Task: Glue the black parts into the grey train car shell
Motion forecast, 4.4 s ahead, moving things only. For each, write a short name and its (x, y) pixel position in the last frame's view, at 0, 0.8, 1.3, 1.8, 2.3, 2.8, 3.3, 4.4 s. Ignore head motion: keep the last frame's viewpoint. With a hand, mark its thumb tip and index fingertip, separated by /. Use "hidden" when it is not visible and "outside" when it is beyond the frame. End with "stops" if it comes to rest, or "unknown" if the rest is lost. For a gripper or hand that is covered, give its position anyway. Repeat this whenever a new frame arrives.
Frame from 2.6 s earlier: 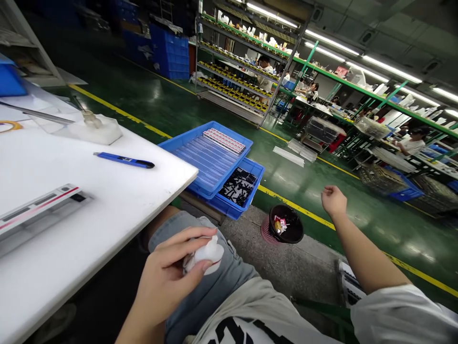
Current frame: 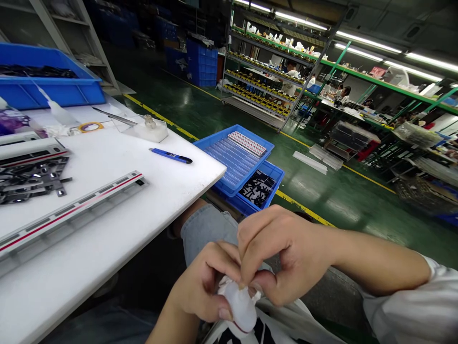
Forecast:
small white glue bottle: (241, 306) (237, 311) (231, 321) (227, 329) (233, 242) (233, 237) (234, 248) (229, 243)
crumpled white tissue: (225, 289) (222, 290) (219, 296) (217, 300) (216, 254) (218, 254) (215, 260) (219, 263)
small metal blade: hidden hidden hidden hidden (245, 221) (246, 220) (240, 232) hidden
left hand: (237, 325)/(243, 313) (230, 331)/(253, 301) unknown
right hand: (253, 280)/(247, 296) (255, 282)/(248, 302) (249, 289)/(248, 314) (243, 309)/(235, 323) (249, 225)/(244, 226) (249, 223)/(244, 224) (249, 234)/(250, 239) (245, 227)/(245, 233)

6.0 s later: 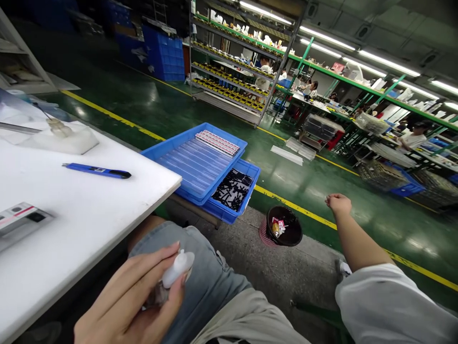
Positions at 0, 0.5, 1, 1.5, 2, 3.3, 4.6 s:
small white glue bottle: (177, 269) (177, 272) (154, 295) (147, 319) (147, 323) (142, 328) (133, 328)
crumpled white tissue: hidden hidden hidden (94, 312) outside hidden hidden
small metal blade: hidden hidden hidden (138, 343) (148, 334) (134, 331) (140, 317)
left hand: (179, 273)/(180, 265) (180, 277)/(182, 268) (160, 293)/(156, 291) (150, 322)/(136, 325) (163, 317)/(147, 312) (160, 298)/(147, 304) (155, 296)/(142, 299)

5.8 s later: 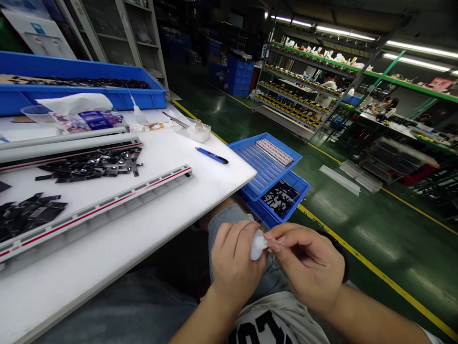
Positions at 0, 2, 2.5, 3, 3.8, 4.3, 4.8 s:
small white glue bottle: (258, 246) hidden hidden (245, 229) (252, 250) (261, 256) (251, 241)
small metal blade: (270, 240) hidden hidden hidden hidden hidden (268, 229)
right hand: (274, 246)/(278, 249) (412, 241)/(404, 240) (396, 244)/(390, 245) (380, 259)/(379, 260) (356, 238)/(357, 244) (323, 220)/(321, 221) (274, 233)/(266, 234)

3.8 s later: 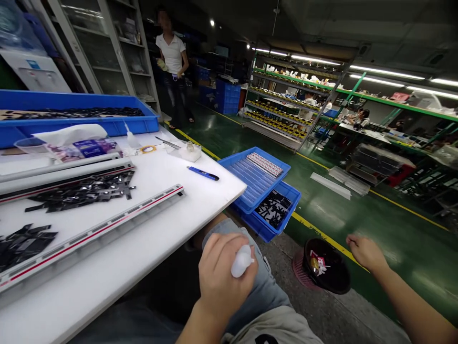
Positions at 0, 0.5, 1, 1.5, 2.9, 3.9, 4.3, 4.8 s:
small white glue bottle: (242, 261) (251, 266) (241, 253) (239, 252) (222, 240) (231, 157) (219, 176) (213, 190)
crumpled white tissue: hidden hidden hidden hidden (230, 270) (191, 170) (209, 142) (205, 169)
small metal blade: hidden hidden (253, 239) (246, 240) (242, 238) hidden hidden hidden
left hand: (248, 247)/(252, 246) (250, 249)/(254, 245) (243, 244)/(245, 238) (242, 243)/(239, 232) (240, 241)/(234, 234) (195, 161)/(191, 139) (217, 115)/(203, 114) (203, 163)/(228, 156)
right hand: (349, 242)/(350, 248) (310, 226)/(309, 227) (260, 242)/(251, 243) (252, 242)/(244, 249) (245, 244)/(242, 237) (234, 162)/(226, 160) (224, 184)/(215, 180) (216, 192)/(207, 191)

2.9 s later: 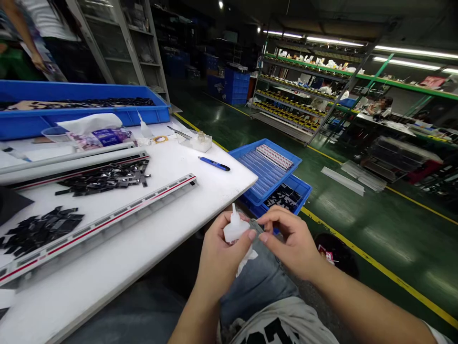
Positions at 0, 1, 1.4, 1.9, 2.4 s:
small white glue bottle: (236, 228) (248, 143) (235, 164) (227, 178) hidden
crumpled white tissue: (245, 258) (208, 156) (227, 125) (223, 154) (218, 188)
left hand: (255, 230)/(248, 223) (212, 146)/(207, 122) (238, 93)/(221, 92) (220, 148)/(246, 140) (225, 167)/(224, 173)
right hand: (259, 234)/(256, 226) (252, 148)/(242, 146) (241, 171)/(230, 168) (232, 180)/(222, 179) (214, 201)/(211, 190)

